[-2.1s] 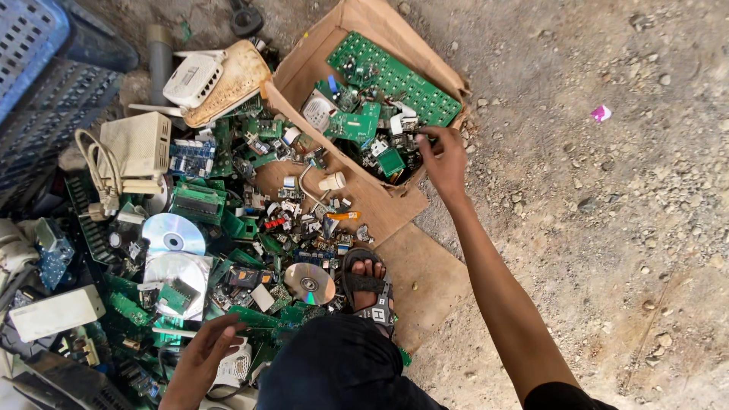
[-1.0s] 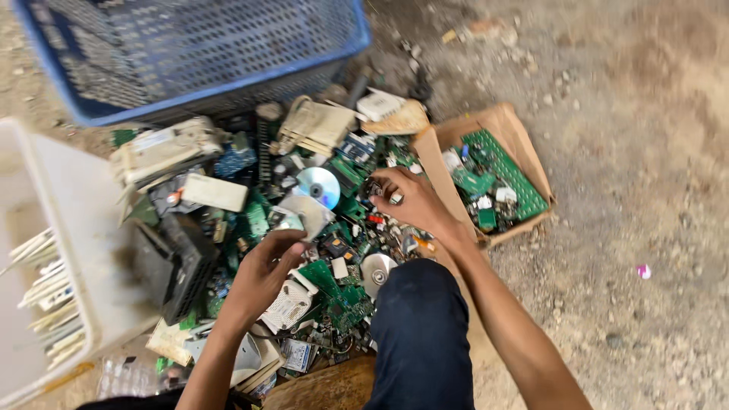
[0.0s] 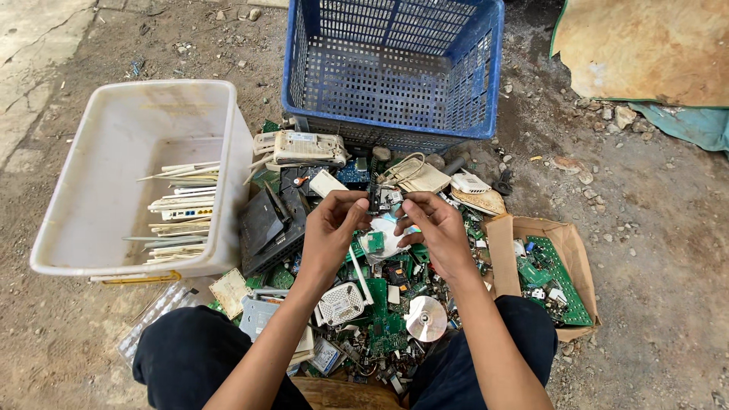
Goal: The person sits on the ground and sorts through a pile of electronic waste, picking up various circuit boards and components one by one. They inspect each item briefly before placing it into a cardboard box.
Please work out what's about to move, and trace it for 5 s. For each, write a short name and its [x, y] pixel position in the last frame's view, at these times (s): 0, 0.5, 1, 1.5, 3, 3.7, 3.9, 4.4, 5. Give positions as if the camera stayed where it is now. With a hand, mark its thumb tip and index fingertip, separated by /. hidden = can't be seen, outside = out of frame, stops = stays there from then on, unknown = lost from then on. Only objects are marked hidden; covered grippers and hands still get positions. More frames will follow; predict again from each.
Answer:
black and silver optical pickup module: [386, 200] [393, 202] [390, 204] [386, 201] [391, 204] [391, 204] [391, 207] [392, 210] [404, 211]
left hand: [364, 201]/[367, 194] [375, 203]/[375, 188] [373, 204]/[374, 190] [367, 201]/[368, 184] [367, 202]/[368, 192] [363, 207]/[364, 206] [362, 207]/[363, 205] [363, 208]/[367, 215] [377, 216]/[385, 199]
right hand: [406, 204]/[401, 200] [414, 204]/[408, 198] [413, 210]/[410, 200] [410, 210]/[406, 200] [412, 209]/[404, 197] [402, 220]/[403, 207] [400, 222]/[403, 212] [402, 221]/[405, 216] [420, 212]/[419, 216]

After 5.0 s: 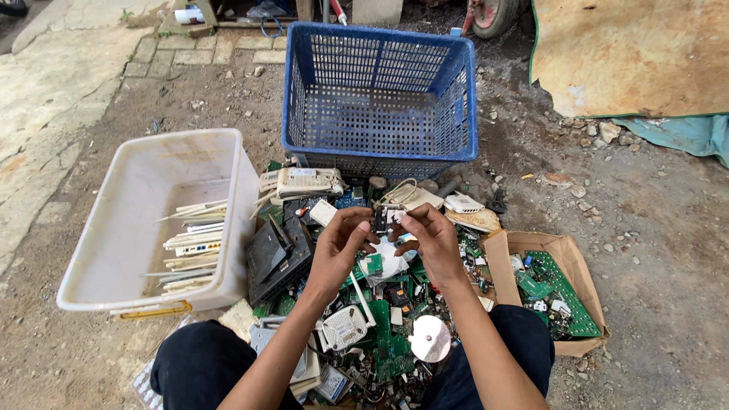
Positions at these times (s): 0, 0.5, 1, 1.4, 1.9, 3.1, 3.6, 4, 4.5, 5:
black and silver optical pickup module: [388, 219] [439, 223] [575, 275] [569, 306] hidden hidden hidden hidden hidden hidden
black optical pickup with metal rod: hidden hidden hidden hidden hidden [478, 228] [401, 229] [383, 224] [387, 228] [389, 227]
left hand: [364, 223]/[371, 209] [378, 238]/[384, 225] [411, 258]/[407, 250] [414, 272]/[412, 263] [418, 277]/[415, 268] [415, 255]/[415, 245] [384, 235]/[387, 222] [372, 233]/[372, 213] [383, 249]/[375, 219] [383, 248]/[378, 222]
right hand: [403, 219]/[403, 223] [453, 229]/[459, 230] [587, 286]/[594, 287] [561, 304]/[566, 306] [545, 303]/[548, 297] [472, 238]/[475, 223] [412, 243]/[406, 221] [399, 232]/[394, 221] [403, 236]/[399, 224] [405, 235]/[401, 224]

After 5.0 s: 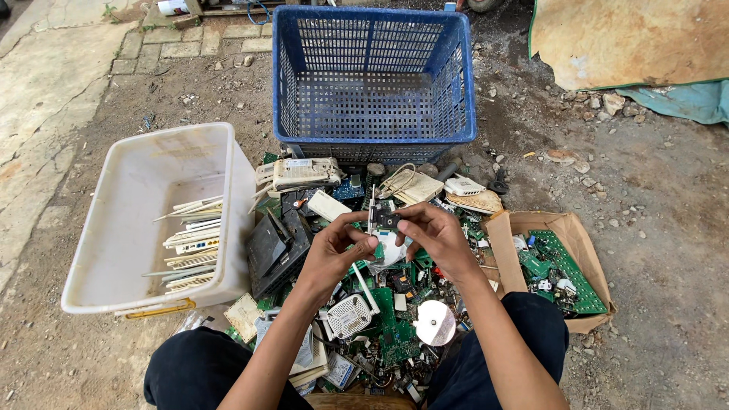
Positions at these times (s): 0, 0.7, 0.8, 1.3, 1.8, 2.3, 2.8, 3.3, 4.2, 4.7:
black optical pickup with metal rod: [383, 219] [373, 219] [375, 224] [392, 224] [382, 223] [409, 225] [571, 249] [558, 290] hidden hidden
small metal and copper laser module: hidden hidden hidden hidden hidden hidden hidden hidden [461, 275] [427, 210]
left hand: [377, 241]/[371, 214] [354, 217]/[358, 204] [355, 216]/[361, 205] [370, 233]/[376, 218] [374, 239]/[369, 220] [376, 236]/[374, 209] [405, 262]/[402, 248] [417, 290]/[415, 286] [419, 287]/[420, 285] [399, 225]/[404, 215]
right hand: [399, 226]/[394, 215] [380, 236]/[375, 224] [373, 241]/[371, 229] [400, 219]/[395, 203] [392, 225]/[391, 205] [417, 225]/[414, 208] [568, 249]/[569, 243] [552, 286]/[559, 281] [461, 271]/[462, 275] [438, 216]/[442, 218]

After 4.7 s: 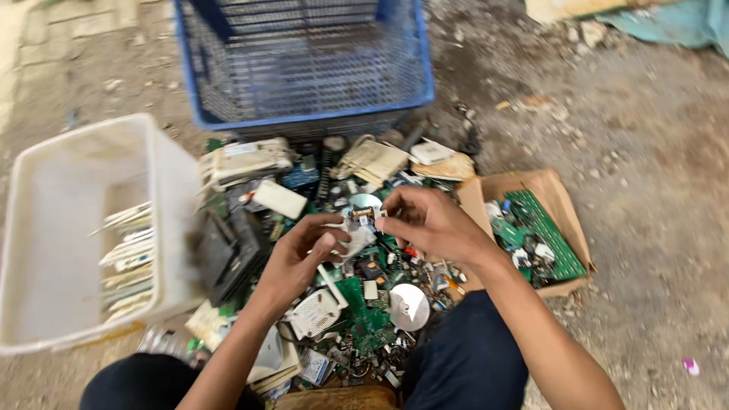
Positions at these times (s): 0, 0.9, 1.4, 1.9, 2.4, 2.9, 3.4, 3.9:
small metal and copper laser module: [364, 216] [299, 231] [295, 227] [296, 227] [295, 228] [295, 232] [299, 229] [302, 229]
left hand: [334, 236]/[343, 219] [278, 238]/[285, 222] [274, 241]/[280, 215] [280, 249]/[273, 212] [281, 251]/[270, 216] [282, 254]/[270, 215] [278, 244]/[278, 232] [278, 244]/[280, 233]
right hand: [377, 223]/[385, 223] [323, 233]/[318, 232] [320, 231]/[315, 223] [323, 230]/[322, 214] [321, 232]/[320, 217] [314, 240]/[318, 218] [317, 241]/[324, 219] [317, 241]/[326, 219]

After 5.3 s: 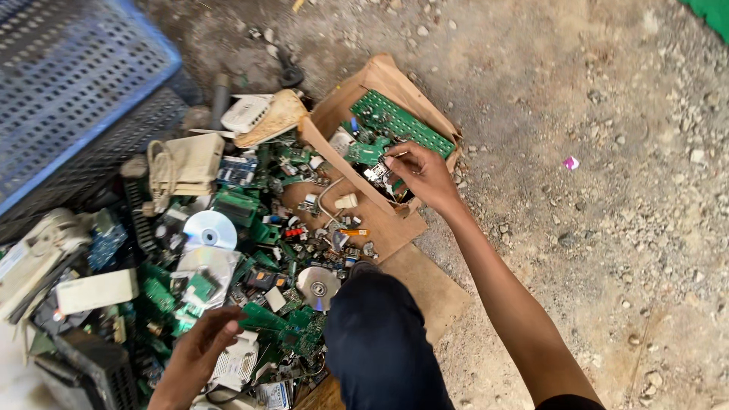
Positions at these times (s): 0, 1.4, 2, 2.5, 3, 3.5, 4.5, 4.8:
small dark square drive component: hidden [344, 224] [37, 362] outside outside outside outside outside
left hand: [233, 326]/[242, 315] [250, 323]/[260, 315] outside/[46, 364] outside outside outside outside outside
right hand: [388, 163]/[386, 159] [335, 227]/[340, 215] [53, 376]/[48, 334] outside outside outside outside outside

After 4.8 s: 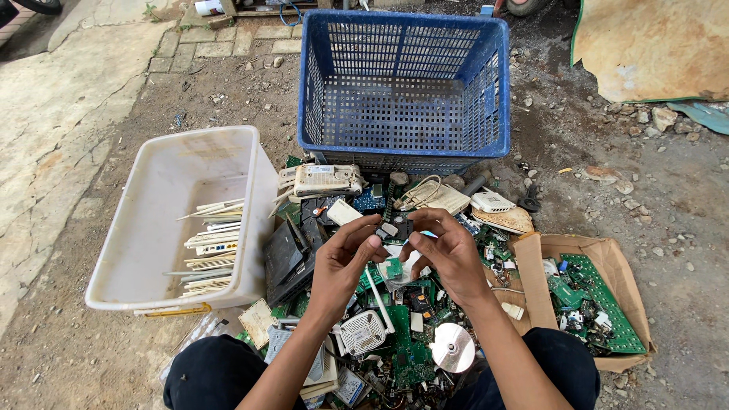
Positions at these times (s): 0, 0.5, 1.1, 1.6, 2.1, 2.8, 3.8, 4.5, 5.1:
small dark square drive component: [394, 230] [394, 232] [389, 234] [389, 238] [389, 239] [394, 233] [592, 323] hidden hidden
left hand: [377, 238]/[378, 213] [376, 241]/[378, 215] [378, 246]/[376, 216] [377, 247]/[376, 225] [376, 247]/[373, 233] [389, 241]/[384, 220] [389, 334]/[388, 324] [394, 338]/[394, 331] [389, 340]/[392, 327]
right hand: [413, 236]/[409, 219] [410, 240]/[409, 220] [405, 245]/[403, 227] [403, 248]/[401, 230] [400, 249]/[398, 230] [407, 238]/[403, 218] [596, 324]/[597, 320] [510, 322]/[508, 318] [472, 302]/[484, 294]

